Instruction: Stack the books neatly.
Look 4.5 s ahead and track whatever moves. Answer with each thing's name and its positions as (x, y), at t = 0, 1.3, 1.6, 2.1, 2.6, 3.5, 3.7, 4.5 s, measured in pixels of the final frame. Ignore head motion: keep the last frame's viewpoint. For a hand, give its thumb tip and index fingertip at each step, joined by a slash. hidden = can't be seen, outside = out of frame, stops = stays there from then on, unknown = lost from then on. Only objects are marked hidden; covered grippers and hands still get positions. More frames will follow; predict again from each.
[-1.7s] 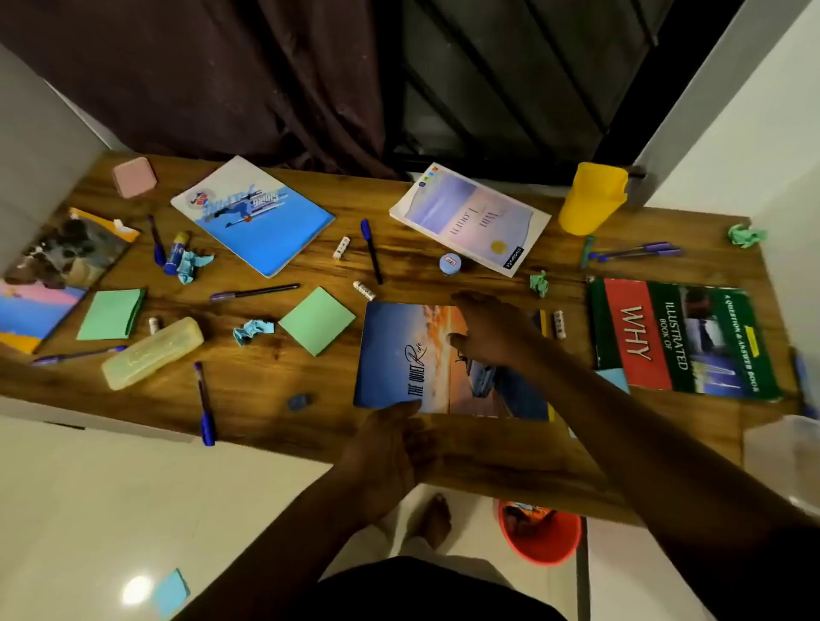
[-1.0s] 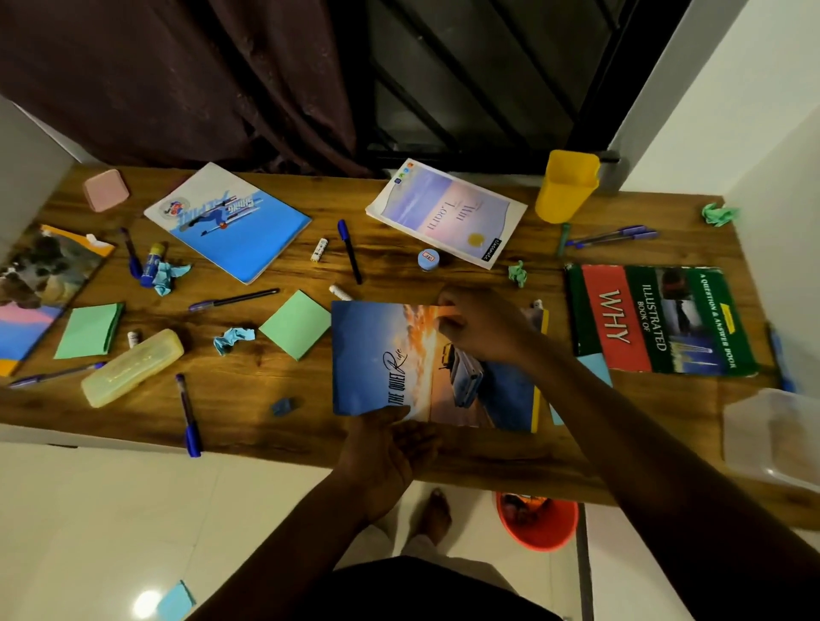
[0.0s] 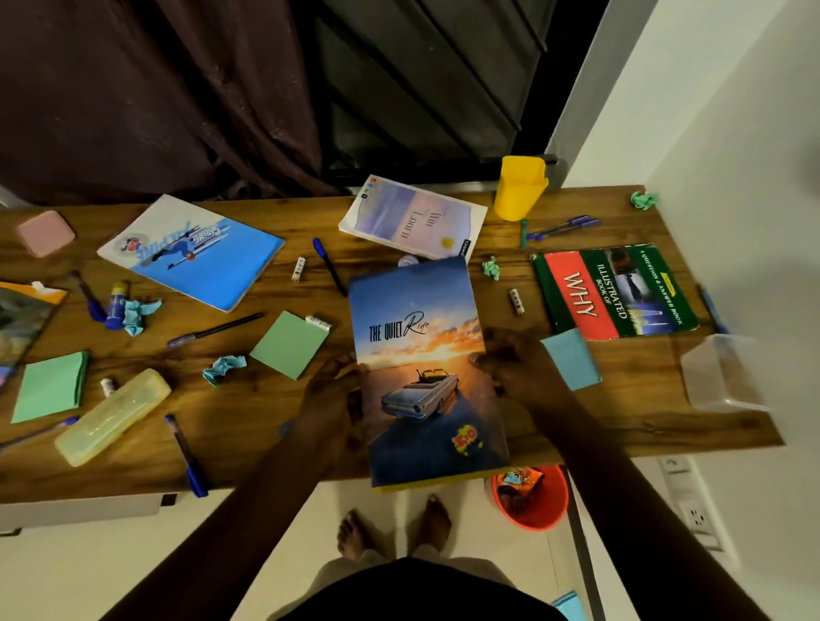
blue sunset notebook with car cover: (424, 369) (423, 383) (426, 392) (426, 392) (426, 392) (426, 392) (426, 392) hidden
pastel Win Learn notebook: (414, 220) (414, 220) (414, 220) (415, 214) (418, 210) (424, 209) (410, 274) (424, 382)
left hand: (365, 369)/(368, 364) (383, 357)/(373, 339) (393, 278)/(390, 251) (418, 212)/(424, 184) (421, 199)/(429, 173) (378, 192)/(384, 176) (368, 263)/(368, 256) (378, 375)/(377, 375)
right hand: (472, 355)/(473, 342) (460, 342)/(468, 339) (452, 284)/(460, 277) (448, 243)/(455, 239) (444, 248)/(448, 251) (469, 232)/(459, 235) (467, 273)/(461, 274) (462, 360)/(464, 353)

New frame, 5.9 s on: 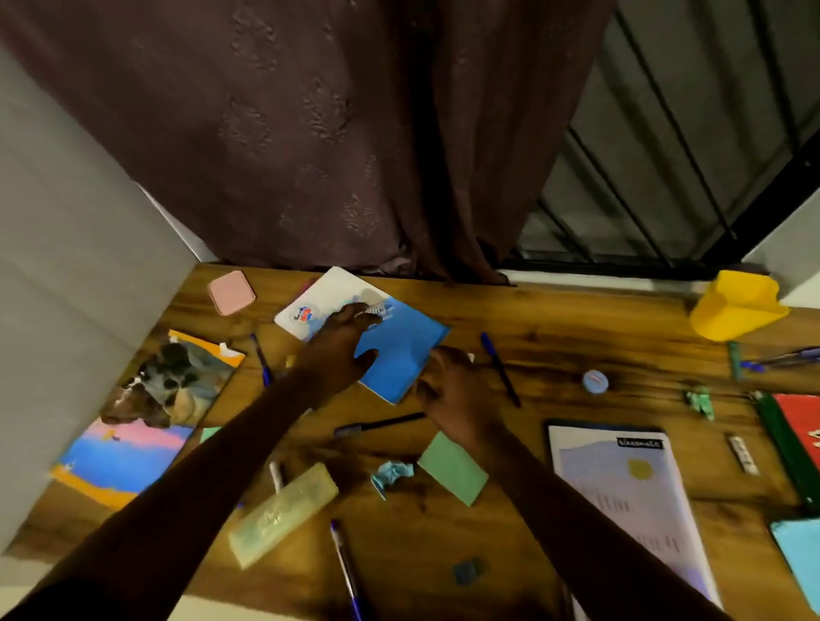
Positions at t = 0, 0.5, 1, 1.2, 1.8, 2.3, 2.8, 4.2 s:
blue and white skiing notebook: (363, 332) (365, 335) (369, 334) (365, 334) (498, 316) (562, 426) (599, 521) (612, 501)
left hand: (374, 353)/(374, 319) (370, 321)/(394, 294) (378, 308)/(396, 283) (377, 303)/(390, 285) (467, 300)/(474, 285) (553, 421)/(544, 410) (562, 513)/(558, 508) (524, 470)/(492, 427)
right hand: (417, 381)/(428, 350) (391, 378)/(404, 355) (397, 382)/(413, 358) (409, 382)/(437, 364) (550, 410)/(546, 387) (674, 477)/(663, 465) (701, 545)/(708, 550) (577, 497)/(577, 460)

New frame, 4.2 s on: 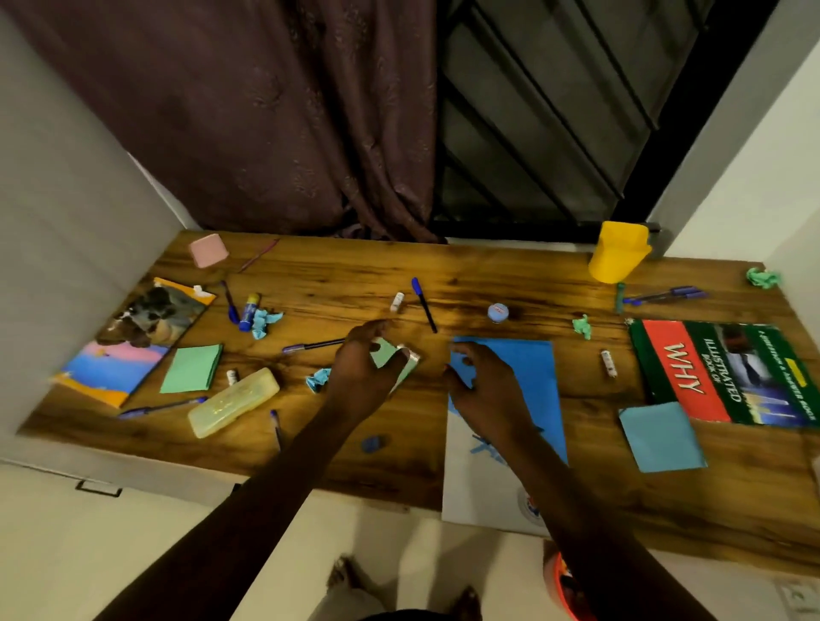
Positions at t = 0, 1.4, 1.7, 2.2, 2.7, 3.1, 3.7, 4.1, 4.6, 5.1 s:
orange-edged notebook with rocky landscape cover: (135, 338) (191, 345) (187, 344) (183, 304) (263, 265) (351, 293) (486, 416) (509, 423) (506, 429) (503, 428)
left hand: (405, 349)/(387, 322) (116, 373)/(111, 355) (114, 379)/(116, 364) (84, 357)/(92, 384) (163, 299)/(189, 304) (276, 295)/(288, 281) (447, 386)/(455, 363) (476, 400)/(467, 379) (476, 399)/(462, 373) (459, 417)/(447, 398)
right hand: (442, 367)/(451, 346) (138, 320)/(168, 322) (150, 325)/(159, 329) (127, 319)/(151, 293) (166, 315)/(206, 303) (366, 332)/(375, 316) (543, 391)/(529, 393) (557, 433)/(557, 416) (552, 434)/(555, 436) (544, 449)/(553, 424)

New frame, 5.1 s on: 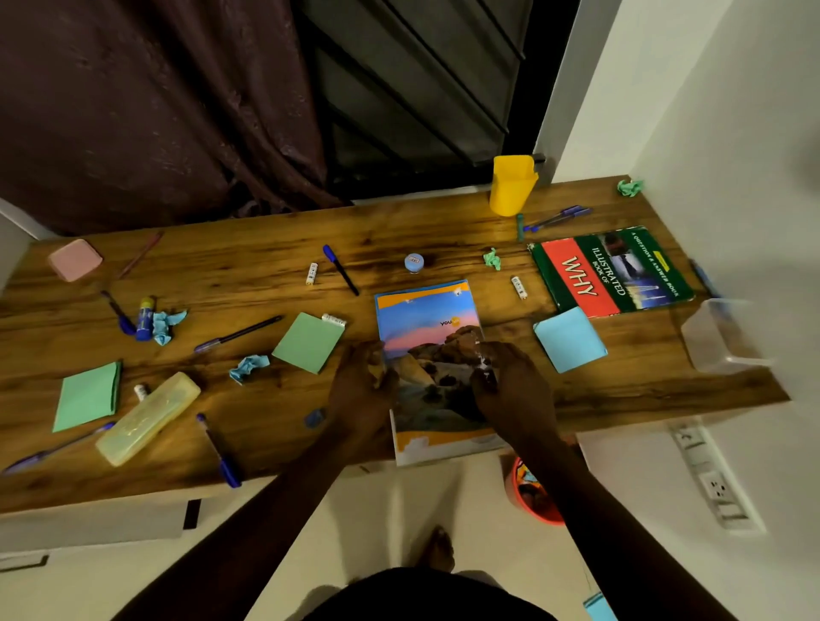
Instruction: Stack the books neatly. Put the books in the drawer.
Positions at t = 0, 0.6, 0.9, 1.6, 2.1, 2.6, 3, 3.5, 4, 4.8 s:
wooden desk drawer: hidden (538, 447) (538, 447) (537, 445) (537, 446) (563, 480) (573, 491) (583, 530) (610, 615) outside
left hand: (393, 367)/(379, 352) (409, 500)/(412, 496) (433, 526)/(442, 522) (439, 451)/(467, 442) (434, 457)/(464, 449) (502, 527)/(501, 520) (519, 502)/(508, 485) (530, 541)/(519, 527) outside/(539, 610) outside
right hand: (475, 374)/(479, 350) (456, 507)/(452, 494) (528, 513)/(524, 508) (604, 425)/(565, 439) (607, 437)/(566, 439) (599, 491)/(589, 497) (573, 491)/(566, 469) (587, 542)/(581, 522) outside/(601, 607) outside

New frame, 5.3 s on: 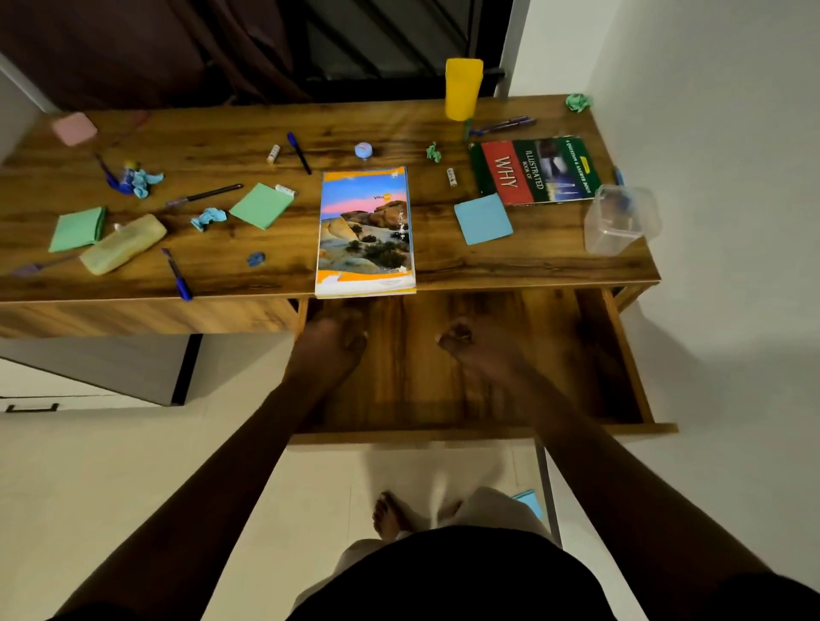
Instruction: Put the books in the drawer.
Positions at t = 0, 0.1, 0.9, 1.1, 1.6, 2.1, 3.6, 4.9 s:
orange-edged notebook with rocky landscape cover: (366, 228) (366, 228) (368, 225) (365, 225) (375, 301) (395, 378) (389, 344) (387, 343)
left hand: (365, 337)/(359, 317) (355, 314)/(344, 292) (339, 254)/(336, 256) (335, 253)/(329, 252) (318, 320)/(331, 320) (335, 385)/(349, 383) (349, 347)/(346, 345) (480, 201)/(474, 185)
right hand: (436, 337)/(445, 330) (431, 312)/(441, 308) (401, 250)/(407, 253) (404, 227)/(410, 243) (419, 299)/(412, 288) (446, 367)/(432, 353) (420, 344)/(432, 334) (529, 219)/(524, 218)

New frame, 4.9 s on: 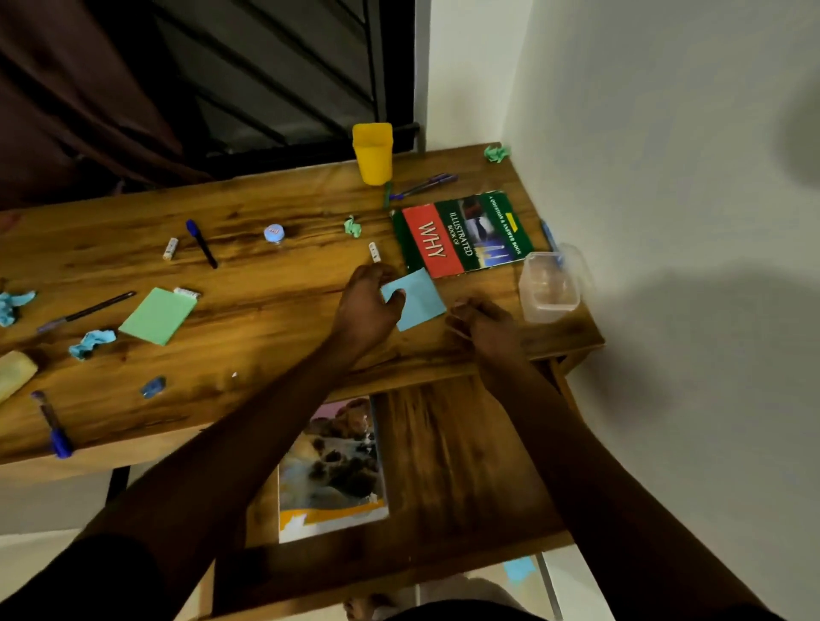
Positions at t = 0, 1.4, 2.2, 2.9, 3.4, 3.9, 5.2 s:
green and red Illustrated Book of Why: (463, 234) (469, 211) (405, 219) (410, 458) (441, 482) (458, 442) (463, 429)
left hand: (401, 293)/(393, 273) (461, 184)/(455, 163) (350, 225)/(338, 210) (358, 478)/(352, 463) (388, 506)/(384, 491) (409, 466)/(409, 454) (423, 441)/(416, 445)
right hand: (456, 310)/(451, 307) (466, 250)/(471, 239) (450, 253)/(439, 249) (457, 436)/(457, 430) (482, 454)/(485, 453) (496, 430)/(494, 418) (495, 418)/(498, 412)

